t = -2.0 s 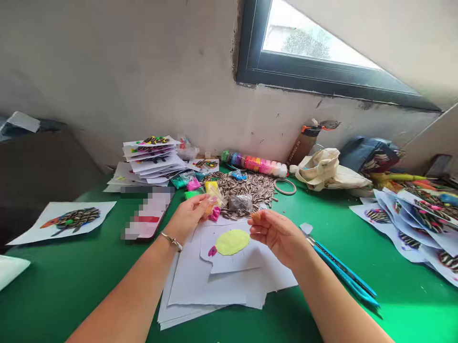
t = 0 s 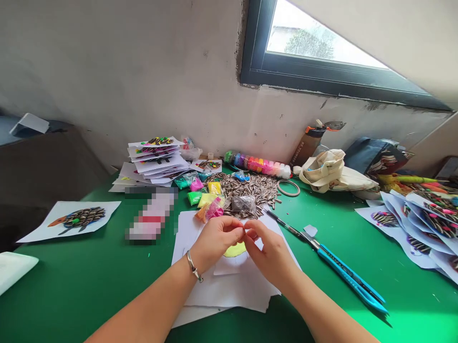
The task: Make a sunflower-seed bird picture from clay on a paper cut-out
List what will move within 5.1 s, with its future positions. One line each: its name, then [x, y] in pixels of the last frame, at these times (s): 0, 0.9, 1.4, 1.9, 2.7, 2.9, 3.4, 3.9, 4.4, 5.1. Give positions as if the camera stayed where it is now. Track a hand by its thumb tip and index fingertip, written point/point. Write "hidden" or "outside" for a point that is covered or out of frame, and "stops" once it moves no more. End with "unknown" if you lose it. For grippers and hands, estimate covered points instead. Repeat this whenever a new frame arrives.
left hand: [249, 230]/[249, 233] [251, 227]/[248, 231] [251, 226]/[246, 237] [251, 223]/[245, 240] stops

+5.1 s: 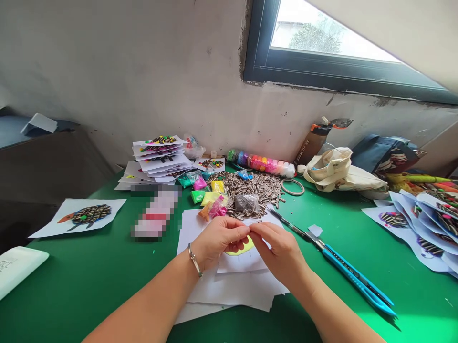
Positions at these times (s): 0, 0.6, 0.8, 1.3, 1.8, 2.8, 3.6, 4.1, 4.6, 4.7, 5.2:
left hand: [256, 228]/[247, 239] [255, 232]/[248, 243] [253, 233]/[247, 241] [245, 238]/[245, 243] [247, 234]/[246, 241] [246, 228]/[244, 234] [251, 227]/[242, 234] [247, 221]/[242, 224] stops
right hand: [254, 233]/[245, 233] [253, 236]/[247, 240] [253, 236]/[245, 240] [251, 238]/[248, 245] [250, 237]/[242, 239] [254, 231]/[251, 238] [253, 232]/[253, 239] [254, 230]/[250, 235] [252, 232]/[246, 230] [253, 232]/[247, 234] [252, 234]/[245, 229]

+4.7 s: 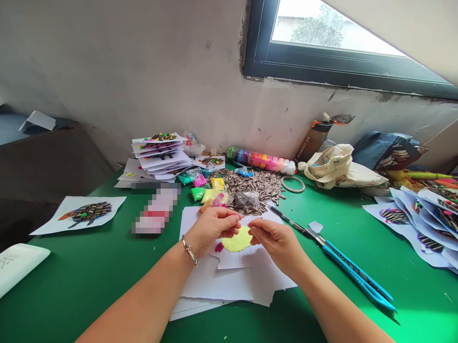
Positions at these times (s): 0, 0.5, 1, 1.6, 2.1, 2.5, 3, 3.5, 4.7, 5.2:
small orange clay piece: [249, 226] [248, 226] [247, 226] [249, 227] [250, 227] [250, 227] [251, 228] [250, 226] [249, 230] [254, 238]
left hand: [247, 216]/[242, 220] [247, 217]/[240, 219] [247, 220]/[242, 220] [246, 218]/[241, 222] [246, 217]/[241, 224] [246, 221]/[238, 229] [247, 220]/[239, 229] [247, 218]/[239, 227] stops
right hand: [253, 228]/[247, 231] [252, 230]/[246, 226] [254, 232]/[244, 229] [254, 231]/[246, 235] [255, 230]/[247, 236] [254, 230]/[248, 236] [255, 229]/[253, 240] [254, 229]/[247, 234] [253, 233]/[249, 240] [262, 243]/[251, 241]

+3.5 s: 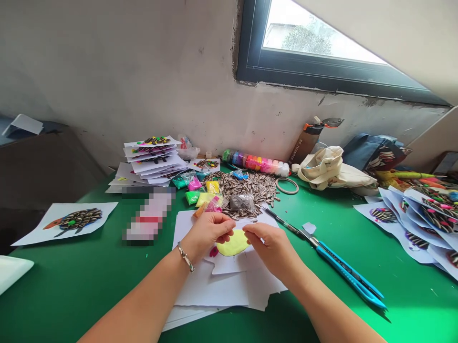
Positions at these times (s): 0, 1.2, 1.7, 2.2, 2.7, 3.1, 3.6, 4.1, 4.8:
small orange clay piece: [245, 230] [244, 234] [249, 242] [246, 246] [246, 250] [246, 249] [246, 251] [246, 253] [245, 255]
right hand: [249, 232]/[242, 238] [248, 236]/[244, 244] [257, 246]/[246, 245] [253, 251]/[245, 252] [254, 251]/[245, 257] [254, 252]/[246, 258] [252, 257]/[245, 258] [253, 257]/[244, 260] [251, 263]/[243, 265]

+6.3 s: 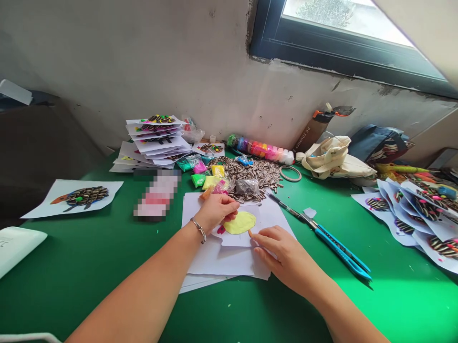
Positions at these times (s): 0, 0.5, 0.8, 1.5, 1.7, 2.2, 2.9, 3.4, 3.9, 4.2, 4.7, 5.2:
right hand: [258, 247]/[249, 241] [256, 245]/[247, 237] [254, 242]/[248, 239] [267, 237]/[249, 235] [270, 243]/[249, 238] [268, 241]/[247, 233] [267, 242]/[248, 236] [264, 238]/[248, 233] [263, 235]/[249, 231] [260, 227]/[263, 232] [243, 207]/[241, 201] [245, 207]/[240, 208]

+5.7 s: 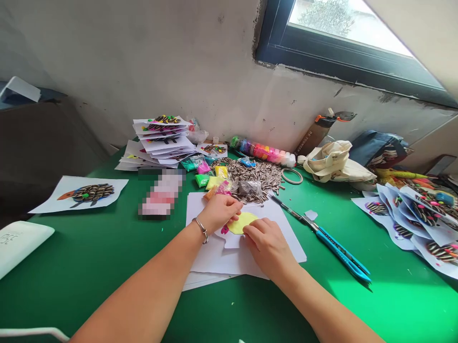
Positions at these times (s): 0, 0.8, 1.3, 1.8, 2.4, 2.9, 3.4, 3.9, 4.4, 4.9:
right hand: [251, 232]/[246, 238] [250, 236]/[244, 240] [252, 241]/[243, 239] [255, 248]/[244, 239] [245, 248]/[240, 240] [249, 243]/[246, 233] [249, 247]/[243, 239] [259, 237]/[251, 235] [252, 245]/[242, 240] [252, 243]/[245, 237]

